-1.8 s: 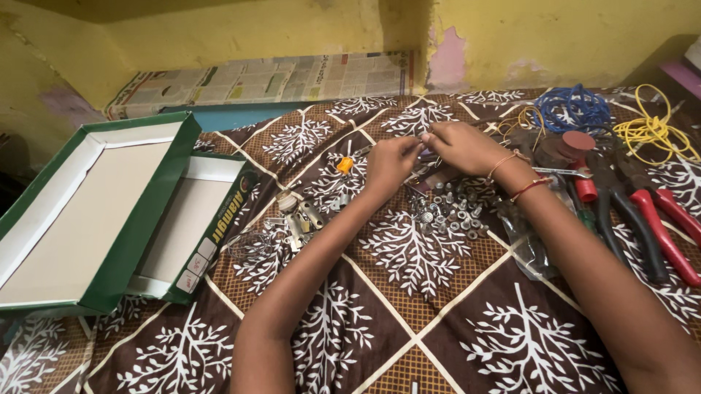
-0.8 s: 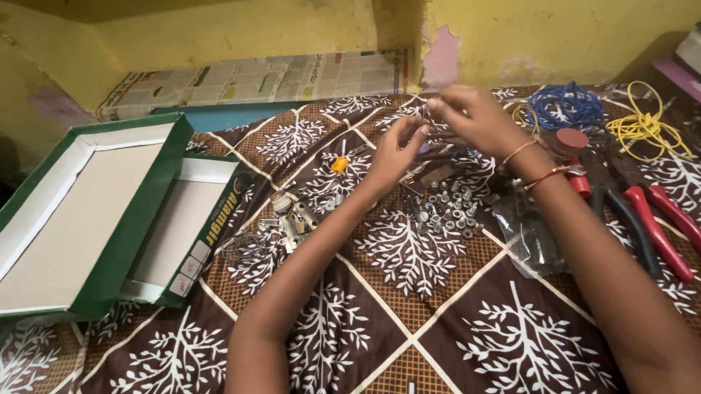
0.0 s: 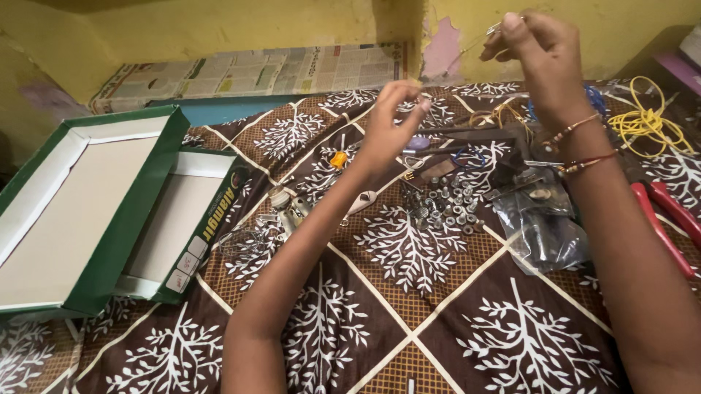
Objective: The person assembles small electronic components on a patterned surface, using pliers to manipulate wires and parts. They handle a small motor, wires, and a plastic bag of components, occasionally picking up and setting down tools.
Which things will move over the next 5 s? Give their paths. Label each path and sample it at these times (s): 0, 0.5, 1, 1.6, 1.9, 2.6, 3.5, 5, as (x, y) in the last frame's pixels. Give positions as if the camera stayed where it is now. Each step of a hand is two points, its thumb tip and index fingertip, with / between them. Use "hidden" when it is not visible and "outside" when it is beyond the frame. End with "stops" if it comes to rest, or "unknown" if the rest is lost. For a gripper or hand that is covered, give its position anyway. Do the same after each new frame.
thin pale wire with white end: (466, 53) (483, 47) (512, 93) (484, 120) (468, 130) stops
left hand: (427, 104)/(422, 100) (424, 111)/(417, 111) (380, 125)/(385, 113) (368, 144)/(379, 133) (373, 148)/(367, 145) (375, 170)/(374, 161) (330, 214)/(335, 196) (330, 178)/(326, 168)
right hand: (510, 21)/(494, 47) (543, 15)/(520, 37) (536, 80)/(541, 83) (538, 120)/(550, 125) (549, 110)/(557, 118) (531, 74)/(533, 80) (377, 178)/(359, 162) (333, 174)/(332, 162)

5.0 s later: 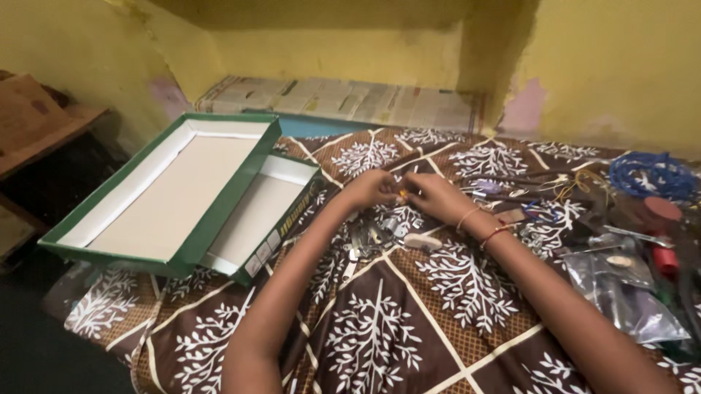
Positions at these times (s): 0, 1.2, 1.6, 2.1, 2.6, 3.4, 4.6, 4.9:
small orange plastic piece: (403, 194) (485, 210) (488, 209) (490, 208) stops
beige oval inline switch: (422, 242) (422, 242) (408, 268) (432, 237) (450, 200) (452, 203) stops
left hand: (396, 202)/(394, 192) (424, 234)/(439, 227) (397, 256)/(412, 245) (422, 240)/(430, 230) (446, 205)/(448, 195) (379, 207)/(379, 196) (348, 219)/(347, 194) (356, 187)/(348, 189)
right hand: (405, 199)/(406, 187) (493, 208)/(480, 189) (431, 266)/(432, 259) (452, 243)/(448, 233) (470, 204)/(467, 193) (456, 208)/(456, 198) (381, 231)/(386, 218) (384, 231)/(388, 219)

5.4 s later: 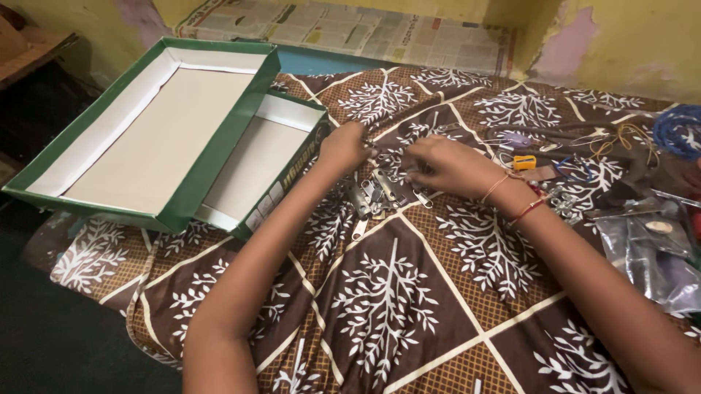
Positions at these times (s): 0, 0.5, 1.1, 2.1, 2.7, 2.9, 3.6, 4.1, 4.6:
white round spool-like part: (353, 164) (353, 164) (353, 164) (353, 164) (354, 162) (354, 161) (355, 159) (350, 157) (350, 138)
curved metal clamp: (383, 184) (391, 141) (502, 136) (510, 164) (526, 173) stops
left hand: (373, 155)/(361, 142) (401, 131)/(392, 129) (522, 139)/(509, 134) (495, 205)/(506, 193) (355, 183)/(362, 164) (353, 182)/(357, 160) (343, 196)/(358, 175) (339, 167)/(343, 147) (342, 140)/(342, 128)
right hand: (410, 181)/(409, 167) (448, 150)/(448, 139) (537, 143)/(541, 134) (519, 147)/(511, 149) (407, 186)/(394, 164) (394, 197)/(385, 178) (391, 179)/(384, 153) (354, 166)/(347, 143) (368, 150)/(364, 139)

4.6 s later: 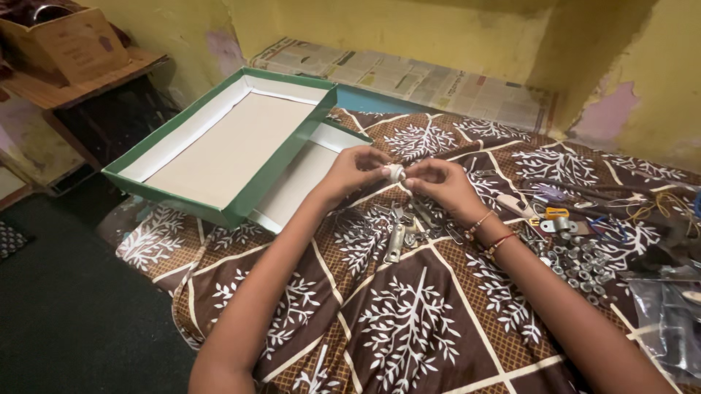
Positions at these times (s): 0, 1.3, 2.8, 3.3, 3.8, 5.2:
white round spool-like part: (395, 173) (611, 223) (631, 251) stops
left hand: (388, 175)/(388, 164) (597, 203)/(604, 186) (360, 239)/(373, 211) (350, 254)/(364, 228) (399, 206)/(404, 193) (508, 204)/(514, 183)
right hand: (410, 186)/(408, 176) (621, 237)/(621, 220) (392, 244)/(391, 218) (369, 253)/(363, 233) (410, 238)/(408, 209) (660, 225)/(666, 222)

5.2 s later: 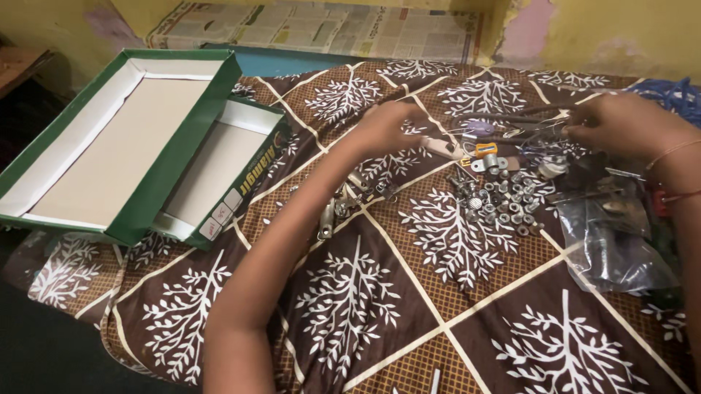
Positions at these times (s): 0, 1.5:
left hand: (424, 147)/(427, 123) (361, 173)/(354, 170)
right hand: (570, 134)/(577, 130) (421, 166)/(424, 144)

